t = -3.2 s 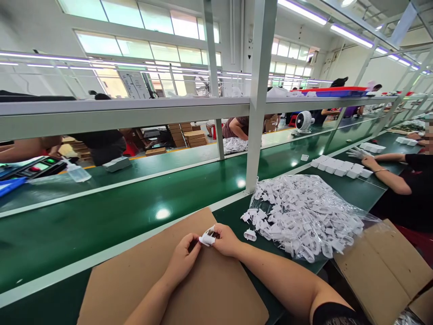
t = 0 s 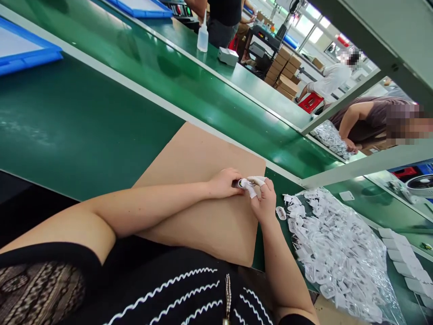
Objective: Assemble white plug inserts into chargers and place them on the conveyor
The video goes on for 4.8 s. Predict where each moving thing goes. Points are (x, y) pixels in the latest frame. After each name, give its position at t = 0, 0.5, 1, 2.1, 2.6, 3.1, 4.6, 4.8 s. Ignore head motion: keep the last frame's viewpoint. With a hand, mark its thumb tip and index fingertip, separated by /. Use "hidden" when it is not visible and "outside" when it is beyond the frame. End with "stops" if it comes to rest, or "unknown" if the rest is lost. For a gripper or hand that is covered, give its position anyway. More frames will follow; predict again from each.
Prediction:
white charger body: (238, 183) (237, 184) (237, 182) (223, 167) (219, 145) (219, 119) (184, 100) (184, 100)
white charger body: (346, 196) (346, 196) (346, 196) (346, 196) (346, 196) (346, 196) (309, 175) (305, 177)
handful of white plug inserts: (248, 185) (246, 185) (248, 184) (260, 184) (258, 186) (278, 184) (252, 189) (260, 185)
left hand: (246, 192)/(243, 187) (245, 192)/(243, 188) (246, 193)/(241, 188) (245, 184)/(244, 176) (246, 159)/(239, 152) (234, 133)/(231, 124) (284, 168)/(284, 164) (273, 167)/(270, 163)
right hand: (251, 187)/(248, 179) (252, 187)/(245, 186) (253, 188)/(245, 185) (256, 185)/(261, 179) (257, 190)/(258, 179) (276, 183)/(276, 179) (246, 189)/(250, 186) (257, 185)/(260, 181)

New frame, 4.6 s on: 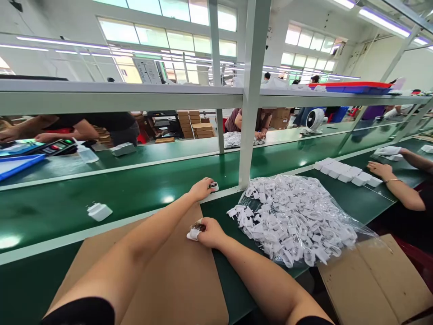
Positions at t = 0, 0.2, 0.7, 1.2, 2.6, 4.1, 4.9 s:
white charger body: (213, 186) (193, 198) (155, 248) (144, 254) (155, 248) (125, 202) (125, 202)
handful of white plug inserts: (194, 234) (197, 224) (192, 222) (184, 236) (187, 236) hidden hidden
left hand: (215, 189)/(214, 186) (198, 199)/(195, 198) (190, 243)/(188, 236) (188, 240)/(182, 243) (189, 243)/(185, 243) (187, 234)/(191, 234) (184, 240)/(192, 239)
right hand: (186, 240)/(190, 234) (193, 227)/(195, 221) (186, 221)/(189, 214) (189, 233)/(177, 232) (193, 236)/(182, 230) (191, 236)/(192, 219) (193, 238)/(189, 225)

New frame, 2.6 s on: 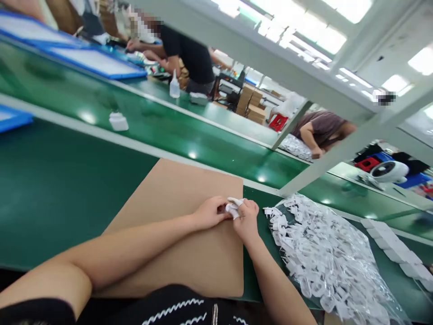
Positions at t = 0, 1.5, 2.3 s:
white charger body: (225, 209) (207, 154) (207, 154)

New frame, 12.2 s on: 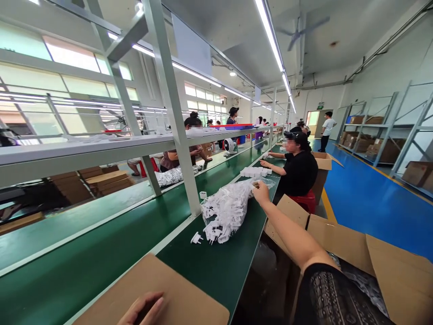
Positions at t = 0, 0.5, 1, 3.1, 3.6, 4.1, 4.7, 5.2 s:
white charger body: (203, 195) (203, 195) (203, 195) (203, 195) (174, 203) (100, 313) outside outside
handful of white plug inserts: hidden hidden hidden (152, 275) (157, 267) (151, 268) (148, 281) (143, 286)
right hand: (251, 187)/(251, 187) (258, 222)/(260, 216) (248, 219)/(249, 212) (152, 287)/(152, 277) (156, 268)/(154, 262) (154, 270)/(149, 260) (146, 283)/(143, 279) (141, 291)/(140, 281)

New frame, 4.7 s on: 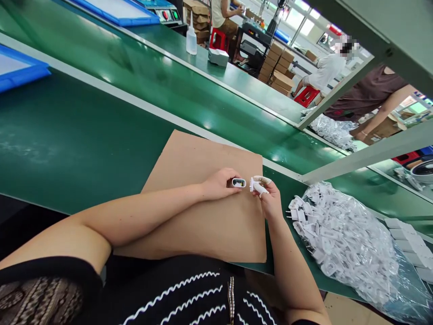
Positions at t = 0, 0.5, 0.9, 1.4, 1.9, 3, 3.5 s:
handful of white plug inserts: (255, 185) (253, 184) (252, 189) (248, 186) (242, 187) (242, 192) (241, 192)
left hand: (241, 191)/(242, 182) (241, 200)/(241, 183) (240, 200)/(241, 187) (241, 197)/(238, 192) (240, 197)/(232, 192) (240, 197)/(247, 186) (235, 191)/(241, 184)
right hand: (254, 185)/(254, 179) (251, 186)/(253, 178) (251, 186)/(253, 185) (251, 186)/(249, 181) (245, 189)/(238, 187) (241, 191)/(241, 190) (238, 192)/(244, 195)

